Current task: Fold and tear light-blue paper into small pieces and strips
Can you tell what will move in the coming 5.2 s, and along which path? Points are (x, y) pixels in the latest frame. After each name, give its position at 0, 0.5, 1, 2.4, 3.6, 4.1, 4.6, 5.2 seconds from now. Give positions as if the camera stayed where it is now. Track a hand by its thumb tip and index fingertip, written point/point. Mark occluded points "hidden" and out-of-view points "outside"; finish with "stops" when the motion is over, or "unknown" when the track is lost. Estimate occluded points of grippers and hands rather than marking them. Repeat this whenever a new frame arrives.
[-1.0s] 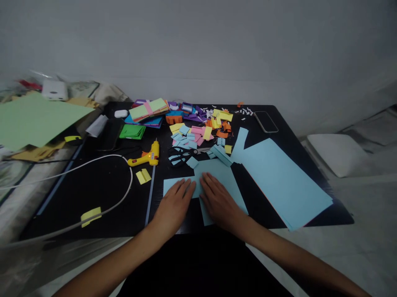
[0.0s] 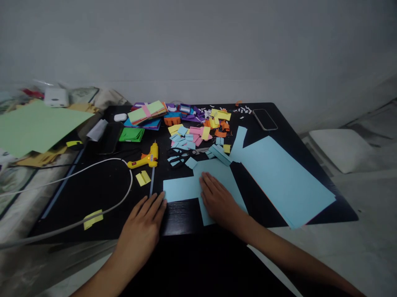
light-blue paper piece: (192, 187) (191, 183) (195, 187) (195, 188) (198, 186) (198, 179) (194, 183) (190, 178)
left hand: (152, 221)/(168, 202) (176, 213)/(187, 201) (176, 214)/(187, 201) (168, 199)/(164, 205) (175, 191)/(176, 193) (190, 191)/(188, 181) (188, 186)/(189, 178) (190, 174)/(182, 173)
right hand: (203, 193)/(198, 179) (191, 198)/(190, 201) (209, 194)/(209, 199) (209, 192)/(209, 195) (224, 181)/(222, 179) (207, 156)/(205, 156) (200, 173)/(200, 168) (201, 176)/(198, 163)

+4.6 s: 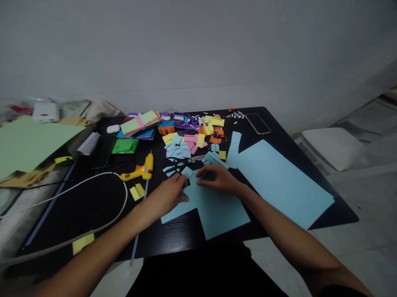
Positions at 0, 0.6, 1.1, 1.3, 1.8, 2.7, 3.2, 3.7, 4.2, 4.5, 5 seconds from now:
light-blue paper piece: (191, 194) (186, 189) (190, 167) (190, 168) (189, 172) (203, 200) (184, 174) (187, 195) (184, 195) (201, 225) (197, 222)
left hand: (186, 197)/(186, 189) (186, 186)/(178, 185) (163, 156)/(171, 161) (177, 167)/(174, 162) (169, 164)/(167, 163) (188, 181)/(186, 182) (170, 164)/(169, 166) (185, 182)/(182, 186) (187, 176)/(184, 184) (190, 179)/(193, 169) (189, 178)/(187, 183)
right hand: (197, 183)/(196, 177) (198, 187)/(194, 173) (204, 168)/(205, 163) (204, 166)/(206, 162) (218, 163)/(210, 166) (191, 187)/(194, 193) (207, 164)/(207, 169) (201, 167)/(202, 171) (201, 167)/(204, 165) (194, 178)/(197, 177) (194, 179)/(194, 177)

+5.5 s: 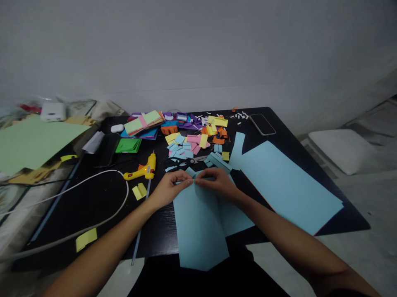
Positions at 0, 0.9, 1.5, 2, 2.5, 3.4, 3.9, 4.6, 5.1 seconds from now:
light-blue paper piece: (200, 223) (200, 226) (190, 201) (187, 199) (186, 187) (181, 174) (176, 168) (175, 159) (169, 154)
light-blue paper strip: hidden hidden hidden hidden hidden hidden (199, 173) (206, 164) (201, 170)
left hand: (194, 180)/(192, 184) (191, 176)/(190, 179) (184, 167)/(182, 177) (177, 165)/(179, 174) (177, 164)/(171, 180) (178, 165)/(169, 178) (172, 163)/(167, 176) (171, 163)/(166, 174) (165, 159)/(161, 168)
right hand: (194, 181)/(195, 183) (196, 176)/(197, 176) (200, 173)/(206, 174) (201, 169)/(202, 169) (200, 171)/(200, 172) (200, 170)/(202, 172) (197, 175)/(198, 176) (202, 169)/(203, 172) (198, 176)/(201, 177)

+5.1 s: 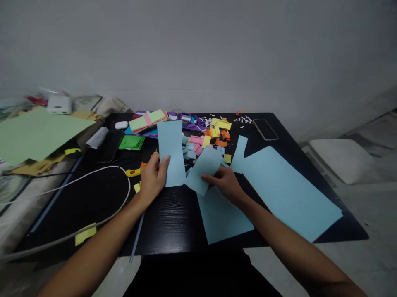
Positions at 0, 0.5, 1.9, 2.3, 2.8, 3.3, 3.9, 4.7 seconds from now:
light-blue paper piece: (172, 153) (179, 161) (198, 174) (197, 179) (198, 177) (196, 179) stops
light-blue paper strip: (204, 171) (198, 179) (193, 183) stops
left hand: (168, 158)/(163, 167) (175, 162)/(167, 173) (183, 177)/(188, 173) (192, 182)/(195, 177) (196, 182)/(197, 179) (195, 177)/(192, 183) (193, 178)/(191, 172) (191, 176)/(189, 175)
right hand: (201, 177)/(203, 178) (195, 183)/(203, 183) (203, 176)/(206, 175) (199, 186)/(199, 179) (198, 181)/(200, 181) stops

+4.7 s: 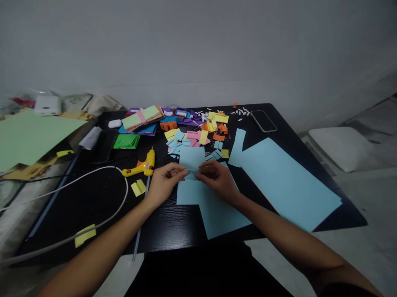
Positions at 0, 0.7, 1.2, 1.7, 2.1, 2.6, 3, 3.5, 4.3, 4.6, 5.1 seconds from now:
left hand: (189, 172)/(187, 171) (188, 171)/(188, 171) (188, 171)/(187, 172) (187, 171)/(186, 173) (189, 173)/(185, 177) (191, 173)/(187, 176) (191, 173)/(186, 177) (192, 174)/(186, 179) (193, 175)/(186, 180) (193, 175)/(188, 179) (195, 178)/(189, 178)
right hand: (195, 176)/(199, 170) (195, 173)/(198, 174) (194, 175)/(197, 175) (194, 177)/(198, 174) (198, 173)/(201, 168) (199, 173)/(198, 167) (202, 168)/(200, 164) (200, 166)/(200, 174) (195, 174)/(199, 169) (196, 175)/(201, 169) (193, 179)/(199, 173)

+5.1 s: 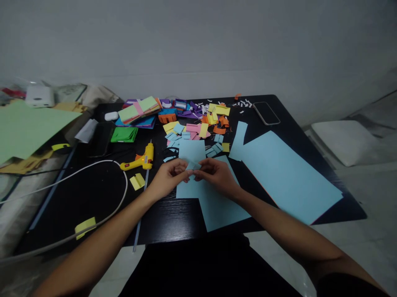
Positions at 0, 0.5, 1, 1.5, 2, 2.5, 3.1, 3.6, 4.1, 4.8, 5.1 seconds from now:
left hand: (194, 172)/(188, 172) (194, 172)/(188, 176) (197, 174)/(190, 177) (193, 172)/(190, 168) (191, 169)/(188, 163) (190, 168)/(187, 164) (188, 164)/(187, 167) (191, 167)/(189, 171) stops
right hand: (193, 173)/(198, 167) (198, 163)/(198, 171) (193, 168)/(196, 170) (197, 163)/(198, 167) (198, 163)/(198, 165) (197, 164)/(199, 165) (196, 165)/(198, 167) (193, 168)/(197, 171) (192, 172)/(196, 169) (194, 167)/(197, 167) (192, 170)/(195, 171)

